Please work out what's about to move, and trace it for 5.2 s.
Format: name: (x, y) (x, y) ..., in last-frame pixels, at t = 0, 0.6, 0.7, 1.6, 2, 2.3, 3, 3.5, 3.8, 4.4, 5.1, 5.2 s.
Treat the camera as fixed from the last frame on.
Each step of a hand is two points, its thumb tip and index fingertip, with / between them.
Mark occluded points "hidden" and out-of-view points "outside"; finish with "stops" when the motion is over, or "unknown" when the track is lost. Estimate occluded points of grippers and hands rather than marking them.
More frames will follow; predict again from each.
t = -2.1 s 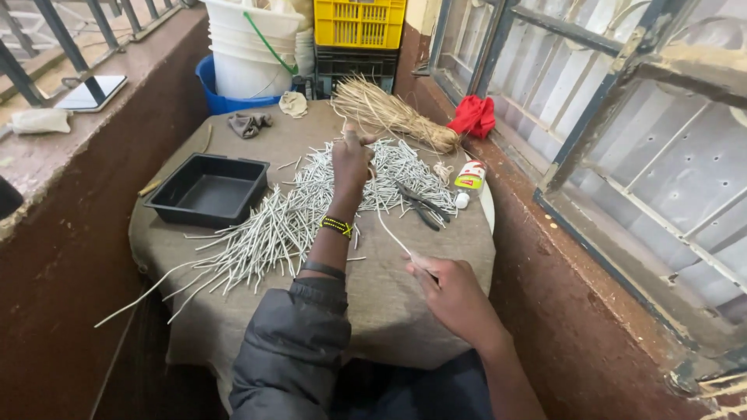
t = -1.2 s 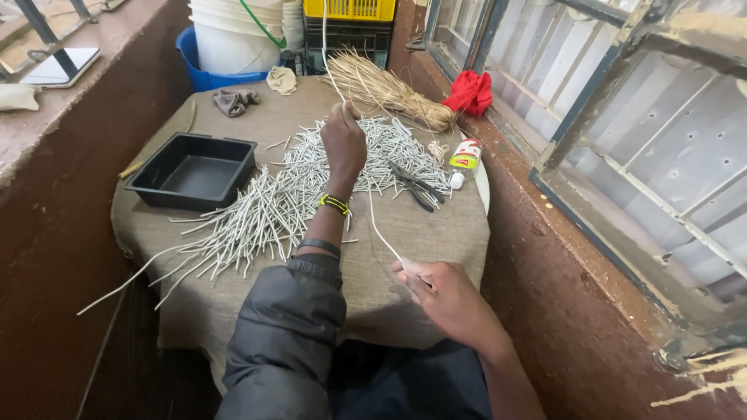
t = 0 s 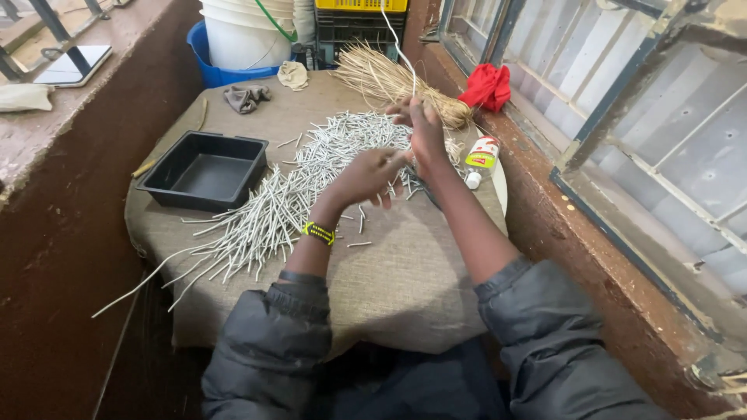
dark-handled pliers: hidden (431, 180) (433, 182) (425, 172) (422, 174) (418, 171) (404, 183) (391, 182) (383, 188) (396, 153) (363, 161) (366, 165)
long white wire: (413, 91) (383, 108) (387, 113) (392, 116) (394, 114) (392, 114) (380, 113) (387, 111) (384, 113) (411, 107) (393, 104) (391, 104)
left hand: (408, 155)/(403, 158) (372, 180)/(361, 189) (371, 184)/(360, 195) (375, 175)/(374, 172) (373, 180)/(372, 179) (368, 176)/(368, 178) (351, 181)/(352, 182) (360, 198)/(366, 194) (358, 200)/(362, 197) (377, 172)/(372, 145) (342, 138)/(345, 176) (348, 140)/(348, 177)
right hand: (413, 97)/(400, 103) (441, 193)/(445, 178) (443, 195)/(446, 180) (426, 185)/(414, 181) (425, 194)/(409, 191) (443, 180)/(407, 199) (416, 197)/(418, 202) (405, 179)/(405, 192) (388, 199)/(397, 201) (378, 169)/(393, 179) (354, 178)/(362, 191) (354, 180)/(364, 194)

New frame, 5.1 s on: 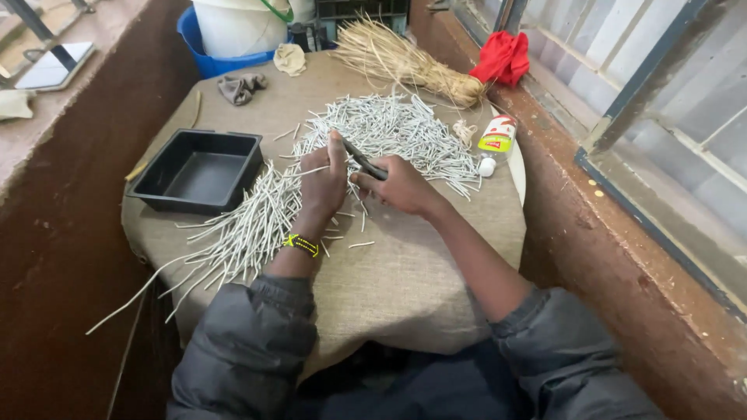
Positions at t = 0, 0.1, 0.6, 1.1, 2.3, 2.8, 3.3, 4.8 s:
dark-handled pliers: (361, 160) (364, 164) (377, 172) (368, 175) (361, 175) (359, 171) (360, 174) (370, 179)
left hand: (336, 135)/(343, 175) (342, 138)/(346, 176) (357, 147)/(354, 187) (350, 149)/(338, 186) (318, 141)/(333, 172) (318, 141)/(339, 171) (321, 141)/(343, 172) (322, 138)/(352, 176)
right hand: (352, 178)/(362, 192) (352, 180)/(363, 195) (361, 185)/(371, 204) (360, 195)/(379, 215) (343, 213)/(360, 222) (350, 200)/(371, 221) (350, 196)/(367, 217) (367, 194)/(372, 207)

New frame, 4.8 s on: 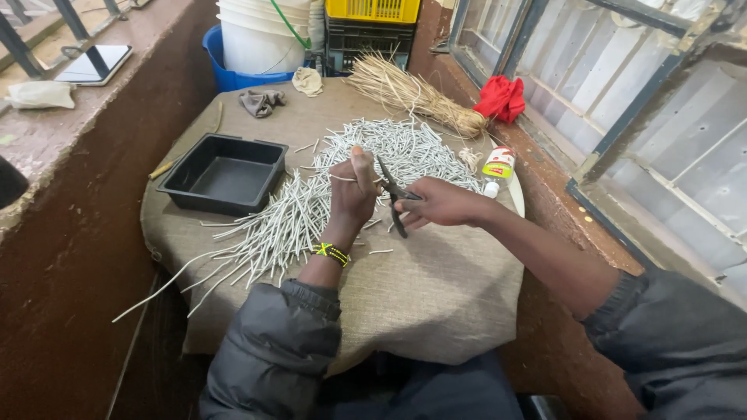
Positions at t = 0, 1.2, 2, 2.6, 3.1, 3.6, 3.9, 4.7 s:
dark-handled pliers: (393, 190) (393, 192) (398, 197) (390, 202) (418, 185) (429, 187) (446, 178) (439, 188)
short white wire piece: hidden hidden hidden (316, 165) (307, 149) hidden hidden hidden
left hand: (356, 150)/(377, 187) (368, 155)/(377, 188) (376, 159)/(384, 190) (315, 141)/(332, 162) (310, 162)/(294, 169) (317, 179)/(300, 176) (407, 174)/(386, 170) (406, 174)/(413, 158)
right hand: (391, 204)/(392, 217) (386, 198)/(386, 214) (376, 213)/(401, 232) (368, 210)/(370, 242) (408, 177)/(386, 208) (423, 176)/(394, 199) (443, 167)/(416, 177) (424, 185)/(405, 210)

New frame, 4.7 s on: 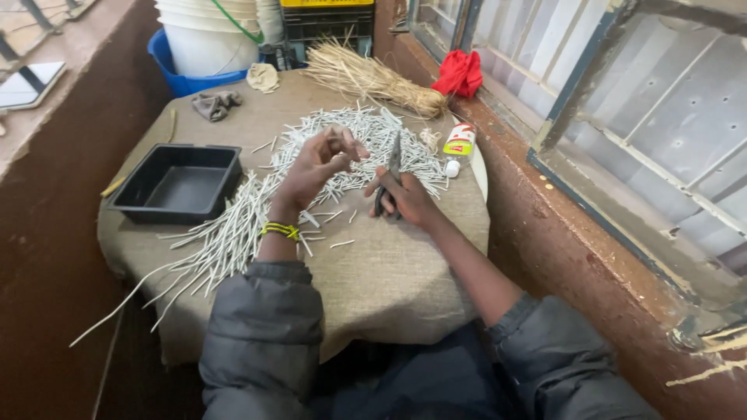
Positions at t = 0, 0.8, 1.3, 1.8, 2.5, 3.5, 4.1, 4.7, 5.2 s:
dark-handled pliers: (393, 170) (395, 172) (392, 170) (394, 170) (405, 182) (377, 173) (373, 177) (362, 170) (356, 177)
long white wire: (357, 107) (323, 84) (332, 102) (401, 107) (405, 111) (399, 102) (403, 112) stops
left hand: (354, 161)/(359, 144) (286, 133)/(307, 165) (300, 139)/(326, 180) (348, 158)/(357, 195) (346, 162)/(351, 194) (377, 189)/(353, 209) (369, 178)/(355, 207) (348, 159)/(334, 181) (326, 155)/(326, 189)
right hand: (378, 170)/(364, 196) (376, 171)/(362, 196) (372, 169)/(360, 197) (372, 169)/(362, 193) (409, 195)/(409, 201) (367, 179)/(373, 197) (362, 183)/(362, 202) (345, 192)/(349, 200) (338, 188)/(350, 207)

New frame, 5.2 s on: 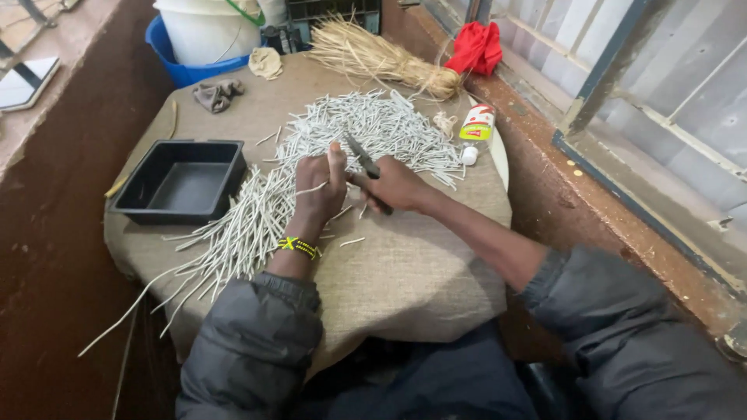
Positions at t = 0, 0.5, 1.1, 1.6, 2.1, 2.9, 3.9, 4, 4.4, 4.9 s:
dark-handled pliers: (369, 168) (368, 170) (359, 169) (362, 171) (361, 169) (360, 169) (354, 169) (355, 167) (353, 177) (363, 184)
long white wire: (414, 94) (408, 95) (404, 88) (409, 88) (392, 83) (407, 81) (423, 93) (425, 94) (434, 99) (446, 104)
short white wire piece: hidden hidden hidden hidden hidden hidden hidden hidden (278, 162) (273, 210)
left hand: (336, 147)/(338, 183) (328, 148)/(337, 187) (313, 145)/(330, 179) (319, 146)/(334, 181) (308, 144)/(329, 178) (312, 146)/(333, 181) (299, 141)/(331, 175) (301, 144)/(332, 176) (291, 144)/(318, 174) (289, 174)/(271, 181)
right hand: (350, 181)/(363, 200) (342, 199)/(363, 215) (337, 185)/(362, 201) (342, 183)/(366, 206) (338, 183)/(349, 197) (341, 196)/(361, 204) (330, 200)/(356, 217) (336, 193)/(363, 212) (333, 202)/(358, 218) (348, 187)/(350, 216)

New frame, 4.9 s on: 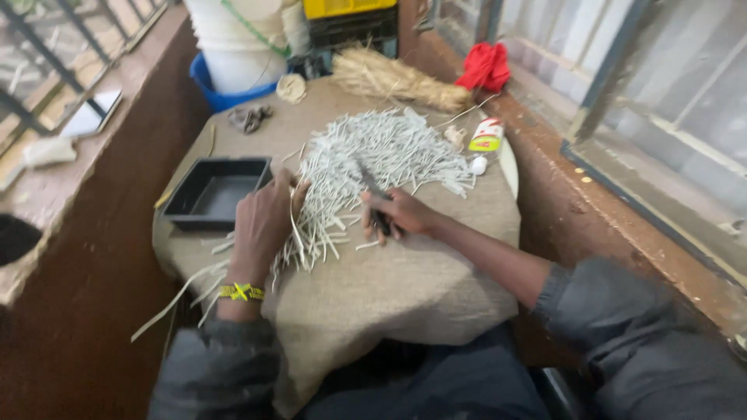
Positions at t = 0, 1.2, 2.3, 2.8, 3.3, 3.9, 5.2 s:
dark-handled pliers: (375, 195) (415, 190) (428, 188) (408, 181) (389, 182) (383, 195) (380, 189)
long white wire: (449, 120) (439, 113) (418, 119) (427, 140) (421, 131) (419, 132) (398, 126)
left hand: (307, 186)/(291, 193) (381, 168)/(381, 159) (360, 156)/(362, 146) (360, 159)/(358, 164) (349, 162)/(363, 191) (347, 169)/(354, 198) (337, 168)/(353, 205)
right hand: (361, 197)/(362, 225) (396, 193)/(389, 218) (432, 214)/(429, 205) (407, 192)/(407, 196) (385, 184)/(378, 182) (364, 209)/(378, 223) (367, 210)/(376, 223)

